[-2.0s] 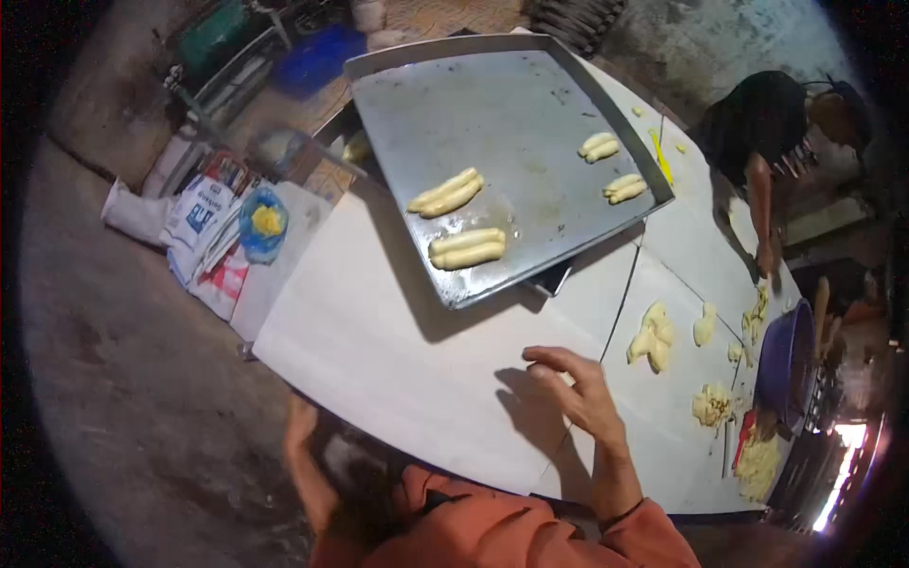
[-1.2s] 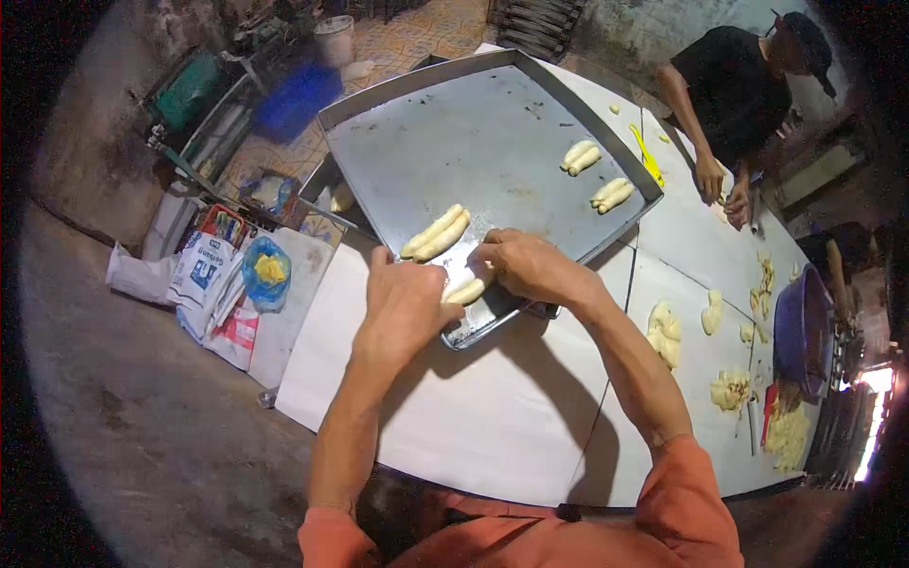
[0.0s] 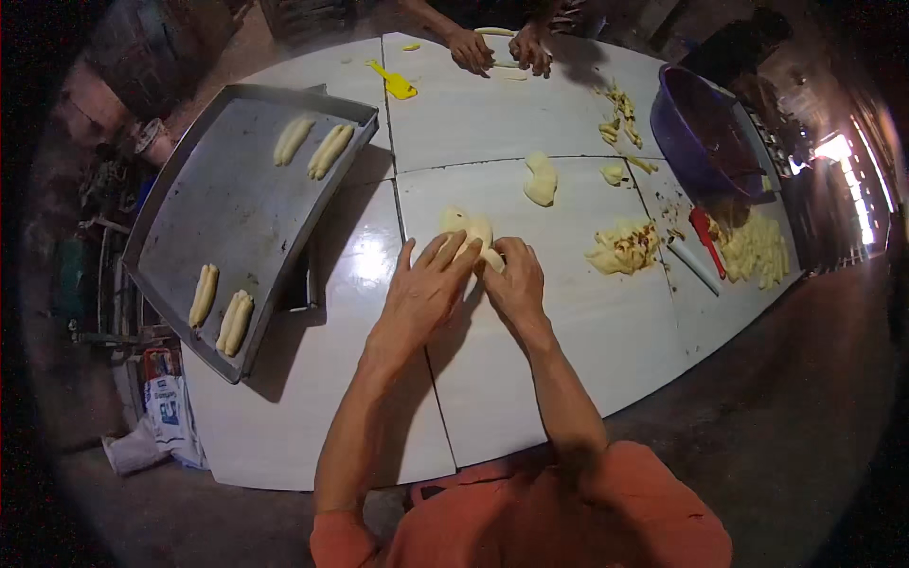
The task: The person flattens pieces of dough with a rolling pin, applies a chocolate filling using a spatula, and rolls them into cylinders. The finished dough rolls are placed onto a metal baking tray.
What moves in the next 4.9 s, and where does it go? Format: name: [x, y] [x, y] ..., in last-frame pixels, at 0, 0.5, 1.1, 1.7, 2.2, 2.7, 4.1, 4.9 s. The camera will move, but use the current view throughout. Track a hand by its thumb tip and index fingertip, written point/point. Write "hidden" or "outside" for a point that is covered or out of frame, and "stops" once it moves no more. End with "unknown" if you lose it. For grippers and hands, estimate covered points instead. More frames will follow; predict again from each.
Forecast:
white rolling pin: [695, 266] [695, 266] [695, 266] [695, 266] [695, 266] [695, 266] [502, 359] [509, 374]
plain pale dough piece: [491, 256] [585, 327] [546, 360] [498, 366] [494, 373] [498, 377] [502, 373] [498, 357]
left hand: [458, 278]/[473, 238] [456, 256]/[466, 214] [536, 390]/[539, 367] [510, 406]/[508, 372] [507, 415]/[478, 365] [494, 405]/[471, 359] [476, 362]/[441, 334] [489, 370]/[465, 334]
right hand: [477, 255]/[494, 245] [580, 319]/[576, 307] [542, 350]/[550, 320] [503, 402]/[503, 355] [505, 422]/[500, 365] [504, 410]/[491, 350] [514, 345]/[510, 304] [521, 376]/[503, 333]

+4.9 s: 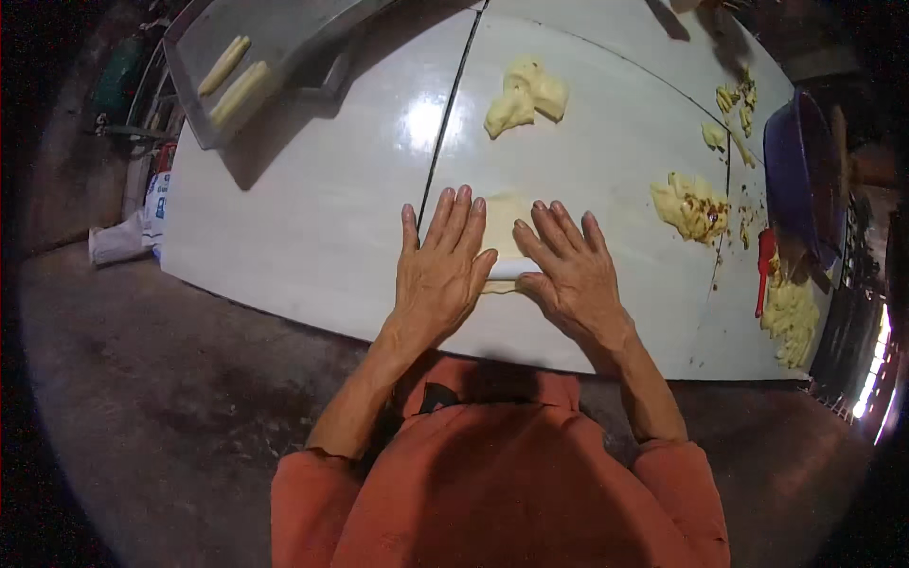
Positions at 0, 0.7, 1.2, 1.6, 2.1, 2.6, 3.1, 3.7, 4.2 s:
white rolling pin: [507, 268] [517, 213] [600, 185] [611, 193] stops
plain pale dough piece: [504, 244] [503, 263] [499, 249] stops
left hand: [487, 253]/[480, 199] [488, 175]/[464, 123] [495, 150]/[483, 86] [646, 230]/[653, 204] [690, 194]/[694, 167] [685, 209]/[681, 185] [689, 206]/[690, 184] [708, 228]/[702, 216] [723, 235]/[719, 205]
right hand: [519, 279]/[523, 221] [537, 185]/[549, 146] [576, 205]/[595, 178] [699, 239]/[701, 230] [706, 202]/[709, 185] [709, 205]/[701, 182] [737, 206]/[733, 200] [730, 219]/[726, 220] [728, 228]/[725, 219]

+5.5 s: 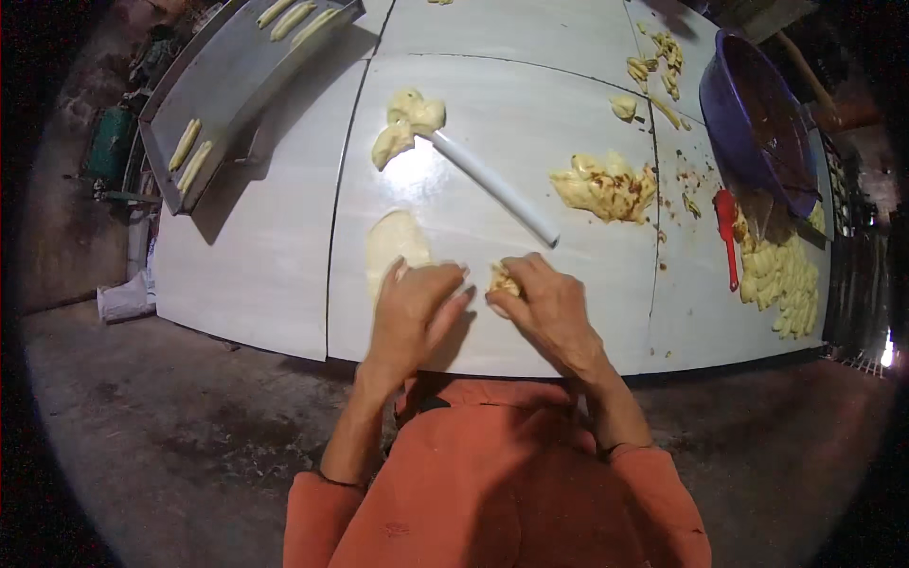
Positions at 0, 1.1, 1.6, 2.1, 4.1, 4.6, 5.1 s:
white rolling pin: [494, 186] [501, 165] [500, 291] [497, 218] [538, 171] stops
chocolate-streaked dough piece: [504, 285] [498, 281] [497, 283] [495, 262] [508, 259] stops
chocolate-streaked dough piece: hidden hidden hidden hidden hidden [653, 205] [672, 208]
left hand: [462, 298]/[460, 266] [508, 351]/[491, 284] [485, 311]/[463, 260] [478, 176]/[465, 129] [502, 266]/[482, 209] [625, 226]/[632, 161] [626, 211]/[628, 198]
right hand: [490, 299]/[502, 266] [518, 216]/[530, 177] [525, 302]/[520, 261] [508, 241]/[506, 198] [590, 223]/[600, 196] [646, 205]/[645, 188] [663, 212]/[664, 202]

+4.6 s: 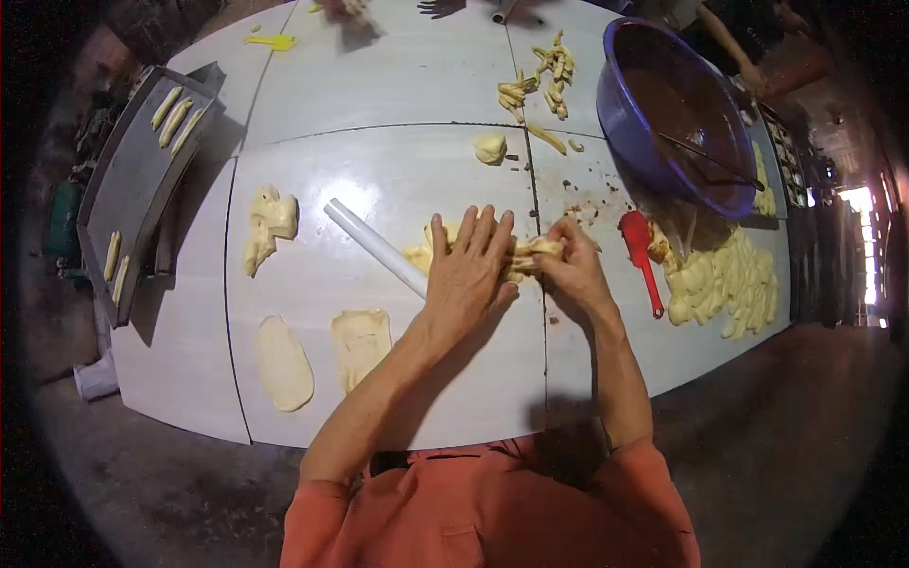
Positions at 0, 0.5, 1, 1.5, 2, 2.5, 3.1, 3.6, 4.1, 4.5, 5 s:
white rolling pin: [389, 257] [389, 257] [389, 257] [389, 257] [389, 257] [381, 261] [453, 373] [436, 320] [467, 402] [456, 392] [470, 410]
chocolate-streaked dough piece: [541, 251] [568, 256] [524, 347] [455, 369] [440, 377] [449, 375] [446, 373] [435, 359] [443, 356] [443, 368] [446, 363]
left hand: [510, 281]/[504, 212] [514, 261]/[516, 247] [491, 262]/[480, 198] [452, 403]/[453, 382] [454, 407]/[447, 372] [468, 428]/[456, 377] [445, 386]/[420, 343] [428, 262]/[397, 212] [465, 408]/[445, 366] [448, 391]/[430, 352] [454, 426]/[451, 396]
right hand: [531, 255]/[531, 233] [548, 261]/[551, 248] [523, 342]/[518, 317] [471, 361]/[473, 334] [445, 400]/[455, 344] [412, 290]/[416, 257] [482, 369]/[474, 331] [465, 327]/[461, 285] [487, 403]/[474, 373] [482, 393]/[464, 360] [501, 402]/[478, 385]

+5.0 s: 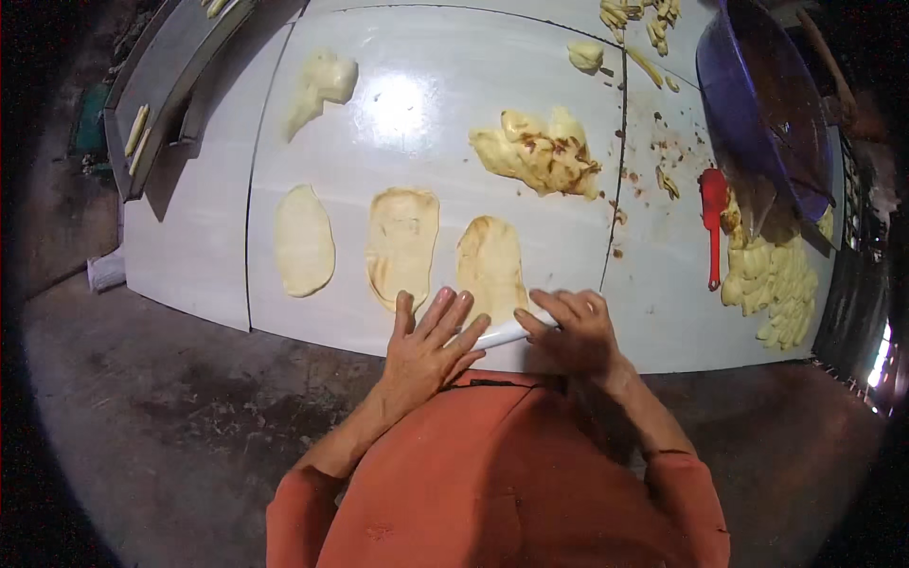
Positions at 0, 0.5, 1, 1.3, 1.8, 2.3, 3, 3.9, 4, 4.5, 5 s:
white rolling pin: [511, 329] [520, 237] [644, 220] [668, 203] stops
chocolate-streaked dough piece: [490, 271] [504, 280] [508, 292] stops
chocolate-streaked dough piece: hidden hidden hidden [564, 127] [583, 138] [588, 132] [679, 89] [584, 267] [587, 274] [571, 268] [568, 263]
left hand: [478, 348]/[483, 311] [493, 232]/[479, 176] [480, 170]/[463, 115] [555, 158]/[535, 77] [569, 172]/[551, 77] [579, 162]/[568, 104] [584, 160]/[579, 140] [533, 260]/[551, 229] [527, 259]/[541, 228] [549, 293]/[549, 266] [572, 318]/[561, 264]
right hand: [534, 331]/[517, 306] [533, 247]/[539, 204] [636, 225]/[651, 199] [568, 148]/[578, 109] [582, 149]/[577, 131] [590, 147]/[592, 135] [683, 90]/[661, 63] [584, 262]/[592, 238] [592, 265]/[599, 241] [563, 265]/[572, 234] [563, 330]/[571, 260]

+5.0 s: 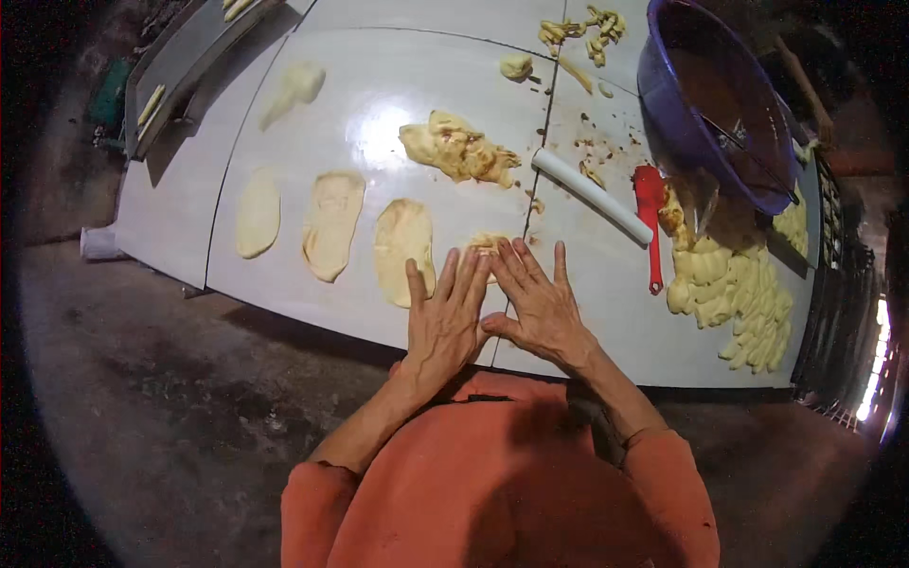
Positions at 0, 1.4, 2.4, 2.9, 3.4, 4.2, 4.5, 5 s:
white rolling pin: [594, 196] [497, 213] [499, 208] [579, 201] [610, 219] stops
red spatula: [652, 222] [652, 222] [652, 222] [652, 222] [651, 213] [736, 129] [682, 139] [706, 145]
left hand: [496, 313]/[483, 255] [485, 190]/[465, 127] [479, 192]/[457, 146] [479, 233]/[471, 185] [430, 250]/[414, 197] [373, 289]/[320, 268] [366, 290]/[315, 273] [369, 293]/[314, 278]
right hand: [481, 320]/[492, 251] [518, 243]/[515, 206] [513, 217]/[519, 170] [563, 229]/[580, 191] [632, 213]/[653, 211] [731, 128]/[734, 122] [680, 132]/[683, 122] [698, 133]/[699, 148]

